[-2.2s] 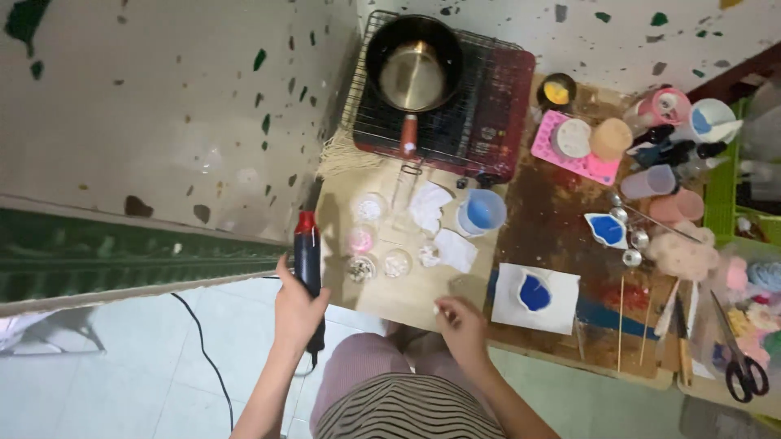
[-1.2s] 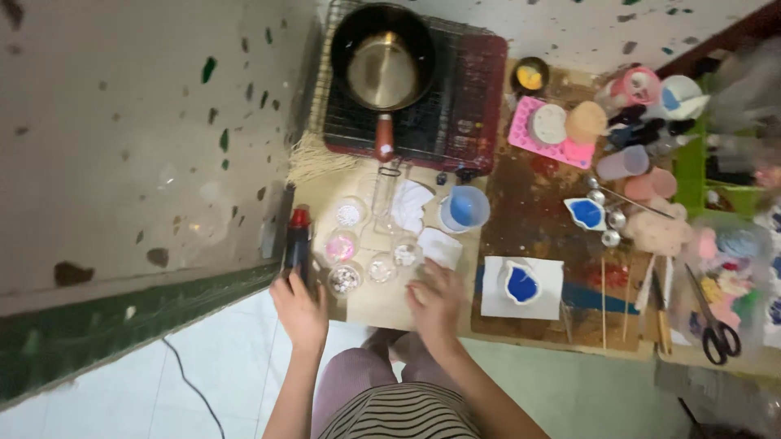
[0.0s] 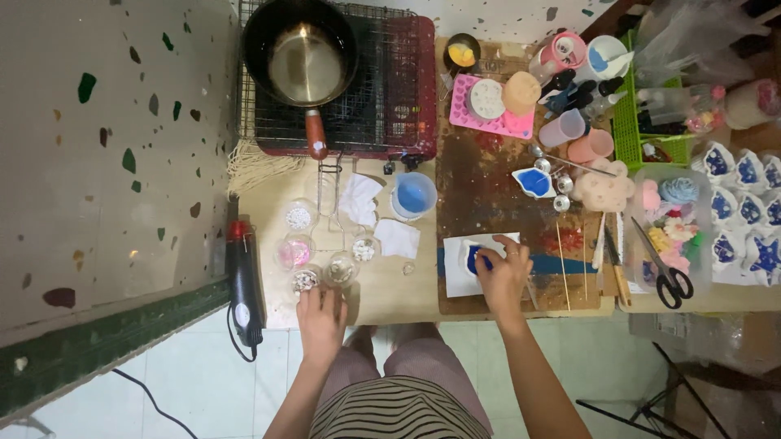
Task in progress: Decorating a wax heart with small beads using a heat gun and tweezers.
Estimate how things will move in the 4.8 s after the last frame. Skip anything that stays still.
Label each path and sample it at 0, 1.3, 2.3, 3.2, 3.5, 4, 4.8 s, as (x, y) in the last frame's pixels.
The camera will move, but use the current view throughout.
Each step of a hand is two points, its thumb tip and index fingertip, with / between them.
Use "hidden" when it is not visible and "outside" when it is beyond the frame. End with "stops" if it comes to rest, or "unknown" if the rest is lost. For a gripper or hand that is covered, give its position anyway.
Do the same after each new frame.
left hand: (343, 303)/(336, 288) (316, 333)/(310, 323) (334, 324)/(333, 312) (324, 331)/(322, 321) (318, 333)/(316, 323) (328, 328)/(322, 317) (317, 333)/(312, 323)
right hand: (477, 260)/(480, 253) (336, 258)/(332, 254) (467, 270)/(472, 261) (481, 274)/(478, 251) (495, 271)/(497, 251) (381, 257)/(376, 251) (360, 248)/(358, 246)

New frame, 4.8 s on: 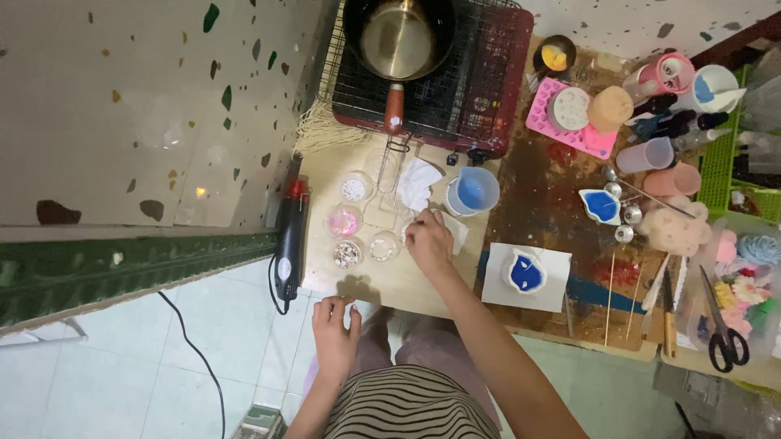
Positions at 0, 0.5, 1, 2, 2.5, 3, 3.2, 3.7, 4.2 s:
small white shell bead: hidden (427, 262) (466, 321) (531, 285) (526, 269) hidden hidden hidden hidden
left hand: (354, 309)/(352, 298) (413, 270)/(419, 262) (459, 313)/(461, 317) (437, 295)/(442, 294) (375, 296)/(380, 294) (372, 301)/(377, 298) (376, 303)/(380, 298) (350, 305)/(354, 300) (428, 283)/(434, 275)
right hand: (410, 238)/(408, 235) (441, 264)/(434, 259) (473, 323)/(471, 315) (535, 292)/(538, 282) (532, 289)/(530, 276) (474, 289)/(474, 278) (426, 257)/(424, 250) (413, 241)/(412, 238) (442, 286)/(437, 280)

